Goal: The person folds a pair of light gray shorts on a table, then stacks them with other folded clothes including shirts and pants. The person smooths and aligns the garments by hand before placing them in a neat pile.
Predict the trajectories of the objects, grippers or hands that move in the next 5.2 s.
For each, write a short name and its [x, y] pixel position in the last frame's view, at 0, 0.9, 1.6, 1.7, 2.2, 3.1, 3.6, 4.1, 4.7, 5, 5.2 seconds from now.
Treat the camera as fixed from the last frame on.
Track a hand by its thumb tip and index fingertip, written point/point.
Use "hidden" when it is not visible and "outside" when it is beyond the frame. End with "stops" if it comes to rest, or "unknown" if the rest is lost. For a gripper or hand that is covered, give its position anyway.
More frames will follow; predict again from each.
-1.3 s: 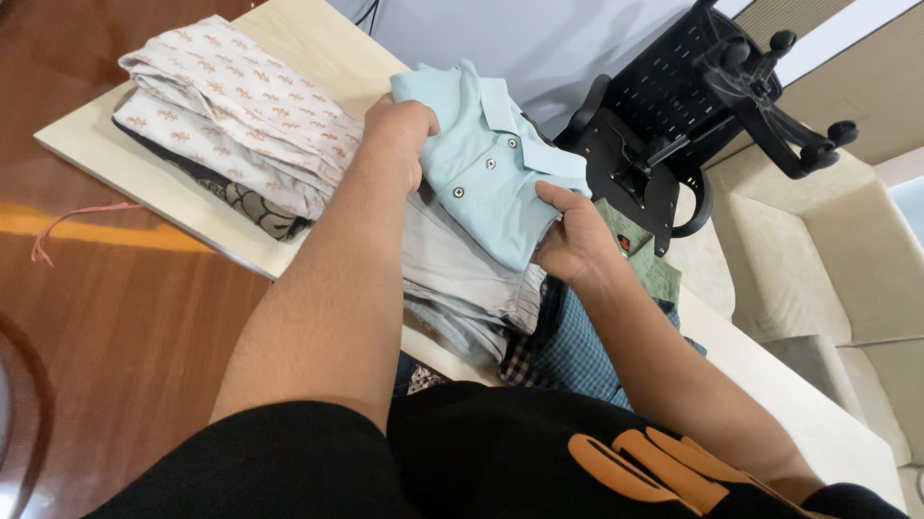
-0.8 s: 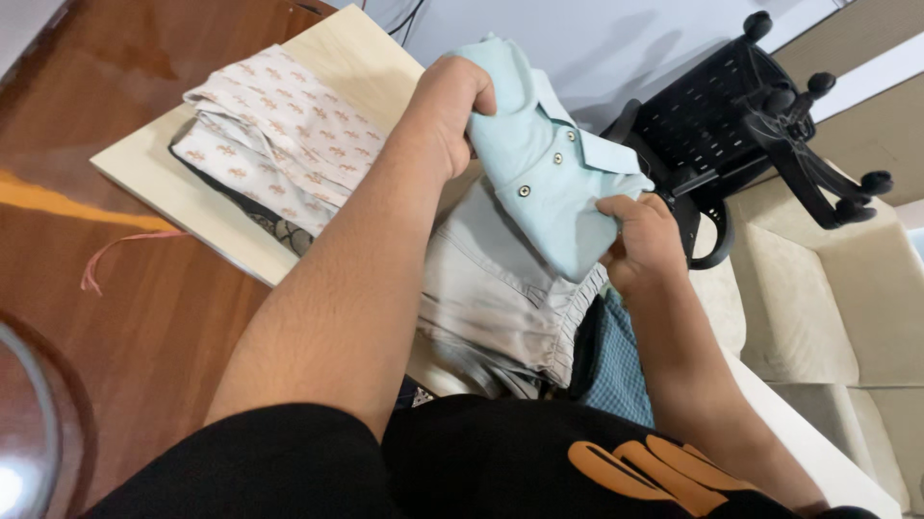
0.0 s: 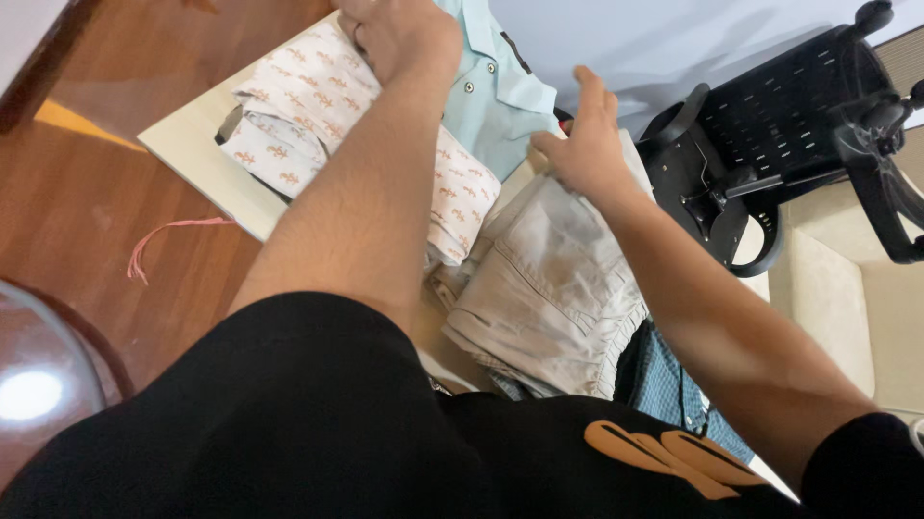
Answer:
light blue folded polo shirt: [476, 84] [501, 66] stops
left hand: [433, 12]/outside [568, 213]/[580, 168] [480, 218]/[460, 148] [492, 223]/[465, 152] [587, 294]/[574, 235] [667, 385]/[675, 333] [650, 428]/[661, 375] [637, 419]/[649, 370] [668, 445]/[702, 396] [688, 450]/[699, 405] [679, 447]/[699, 404]
right hand: [535, 142]/[567, 87] [591, 226]/[622, 188] [592, 262]/[621, 223] [597, 280]/[625, 246] [651, 308]/[670, 275] [704, 404]/[720, 389] [685, 430]/[709, 398] [665, 463]/[697, 415] [625, 482]/[680, 408] [652, 463]/[694, 405] [665, 438]/[693, 399]

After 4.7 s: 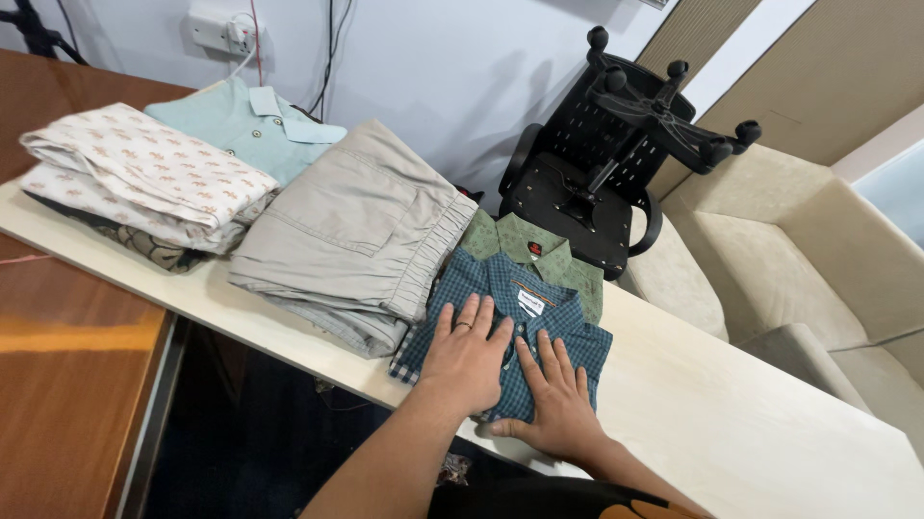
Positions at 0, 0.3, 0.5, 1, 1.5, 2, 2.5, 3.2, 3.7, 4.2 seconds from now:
left hand: [490, 373]/[505, 318] [506, 368]/[511, 327] [498, 369]/[510, 327] [494, 371]/[502, 322] [457, 370]/[495, 326] [436, 369]/[483, 326] [451, 403]/[479, 327] [467, 398]/[456, 326] [465, 396]/[455, 325] [452, 390]/[446, 329]
right hand: [490, 435]/[521, 345] [500, 401]/[529, 336] [504, 374]/[526, 331] [530, 345]/[559, 322] [573, 307]/[586, 309] [552, 302]/[579, 286] [498, 343]/[506, 300] [476, 364]/[487, 312] [496, 392]/[513, 339] [515, 411]/[529, 361]

